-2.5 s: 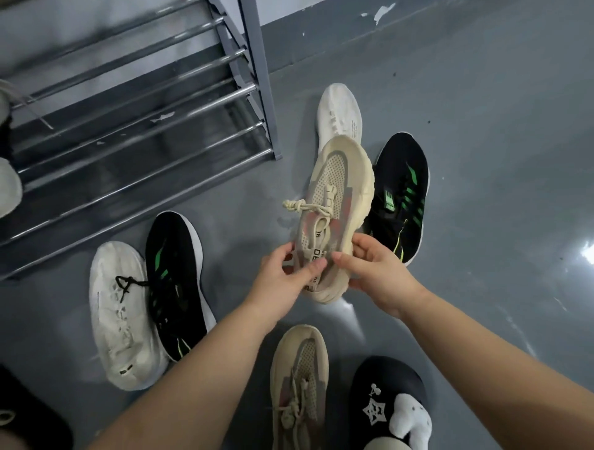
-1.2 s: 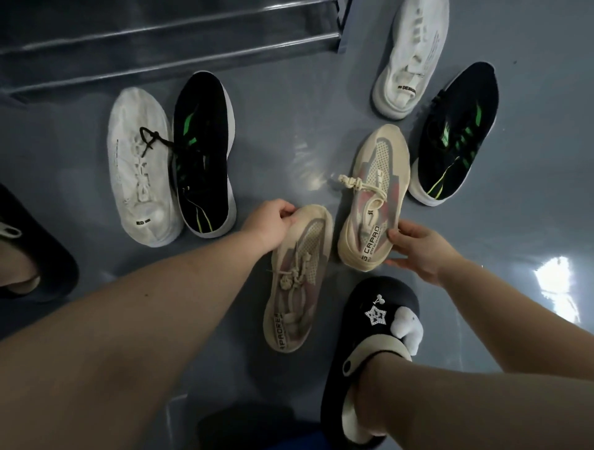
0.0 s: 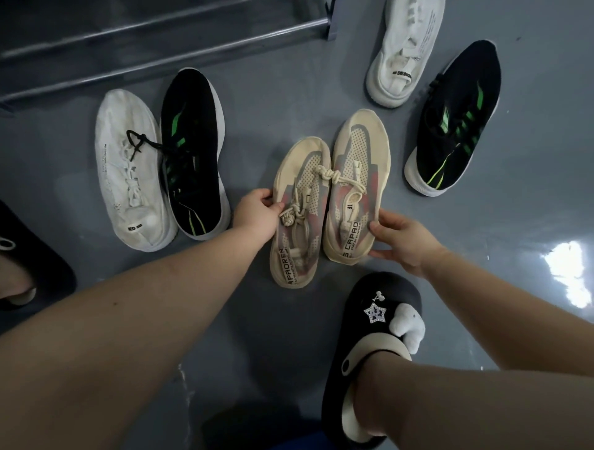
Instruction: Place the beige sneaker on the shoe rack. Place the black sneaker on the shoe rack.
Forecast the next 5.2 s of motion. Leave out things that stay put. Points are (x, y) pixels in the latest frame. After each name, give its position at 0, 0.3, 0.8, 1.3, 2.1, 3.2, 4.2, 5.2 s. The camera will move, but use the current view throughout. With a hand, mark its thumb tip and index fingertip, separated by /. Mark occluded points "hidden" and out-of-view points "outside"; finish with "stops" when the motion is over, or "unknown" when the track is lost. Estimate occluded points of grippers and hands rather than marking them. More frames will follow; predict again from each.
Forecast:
beige mesh sneaker: (356, 186) (362, 178) (364, 164) (364, 165) (327, 23) outside outside outside
beige mesh sneaker: (300, 212) (308, 162) (309, 161) (309, 163) (191, 48) outside outside outside
left hand: (282, 201)/(274, 190) (287, 159)/(282, 152) (303, 189)/(290, 196) (308, 228)/(288, 196) (227, 159)/(199, 114) outside (280, 40)/outside (436, 168)/(410, 152)
right hand: (368, 225)/(360, 210) (376, 218)/(367, 202) (369, 207)/(367, 187) (354, 225)/(365, 178) (339, 136)/(320, 51) outside (297, 35)/outside (434, 182)/(468, 152)

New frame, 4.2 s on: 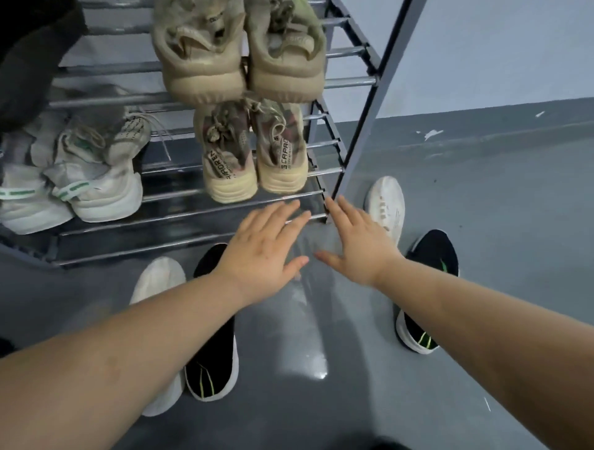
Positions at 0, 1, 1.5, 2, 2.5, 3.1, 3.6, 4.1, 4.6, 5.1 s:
black sneaker with green stripes: (429, 278) (436, 287) (443, 288) (328, 353) (242, 397) (253, 315) (261, 321) (262, 323) (226, 353) (149, 280)
black sneaker with green stripes: (213, 339) (213, 339) (213, 339) (213, 339) (213, 339) (213, 339) (216, 313) (214, 319) (165, 346) (91, 288)
left hand: (303, 258)/(296, 223) (424, 330)/(400, 311) (422, 324)/(410, 302) (301, 419)/(302, 360) outside/(216, 398) (242, 371)/(228, 336) (230, 384)/(193, 356) (219, 375)/(197, 356) (154, 425)/(140, 385) (74, 348)/(70, 321)
right hand: (313, 248)/(328, 191) (425, 342)/(448, 313) (437, 336)/(446, 299) outside/(355, 352) outside/(277, 390) (265, 380)/(281, 319) (254, 386)/(285, 332) (261, 381)/(277, 328) (231, 414)/(242, 354) (151, 330)/(177, 277)

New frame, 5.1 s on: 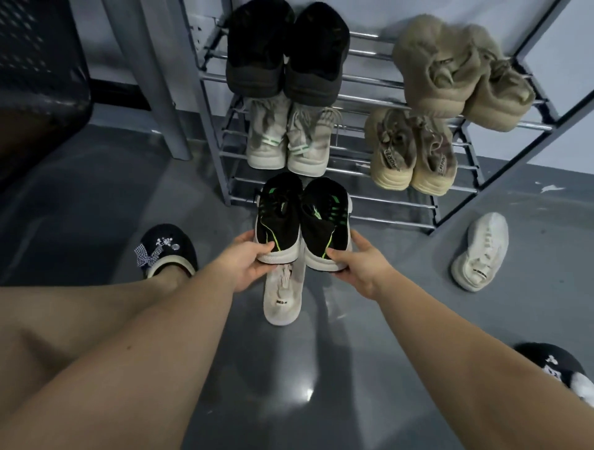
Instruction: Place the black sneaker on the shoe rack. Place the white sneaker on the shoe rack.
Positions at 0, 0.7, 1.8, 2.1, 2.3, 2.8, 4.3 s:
black sneaker with green stripes: (326, 223) (291, 190) stops
black sneaker with green stripes: (278, 217) (258, 187) (254, 188) stops
white sneaker: (283, 283) (283, 283) (298, 270) (357, 289) (391, 296) (423, 302) (423, 302)
white sneaker: (481, 251) (481, 251) (481, 251) (481, 251) (481, 251) (481, 251) (434, 318)
left hand: (273, 249)/(265, 233) (254, 191)/(249, 181) (287, 266)/(292, 265) (342, 287)/(347, 285) (377, 297)/(374, 292) (429, 275)/(430, 248) (428, 365)/(419, 320)
right hand: (325, 254)/(338, 228) (287, 194)/(301, 183) (293, 279)/(301, 274) (348, 297)/(354, 290) (382, 304)/(384, 295) (457, 293)/(477, 271) (432, 384)/(450, 339)

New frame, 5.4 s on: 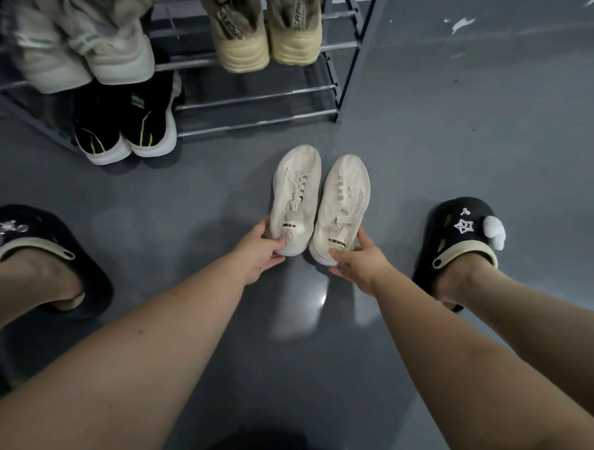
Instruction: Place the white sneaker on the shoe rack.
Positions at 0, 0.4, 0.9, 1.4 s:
white sneaker: (295, 200) (250, 198) (220, 120) (238, 94)
white sneaker: (341, 209) (313, 187) (289, 122) (292, 103)
left hand: (285, 240)/(275, 215) (252, 240)/(244, 210) (235, 165)/(219, 145) (243, 117)/(233, 104)
right hand: (328, 253)/(345, 224) (313, 236)/(333, 204) (296, 152)/(314, 126) (295, 108)/(305, 90)

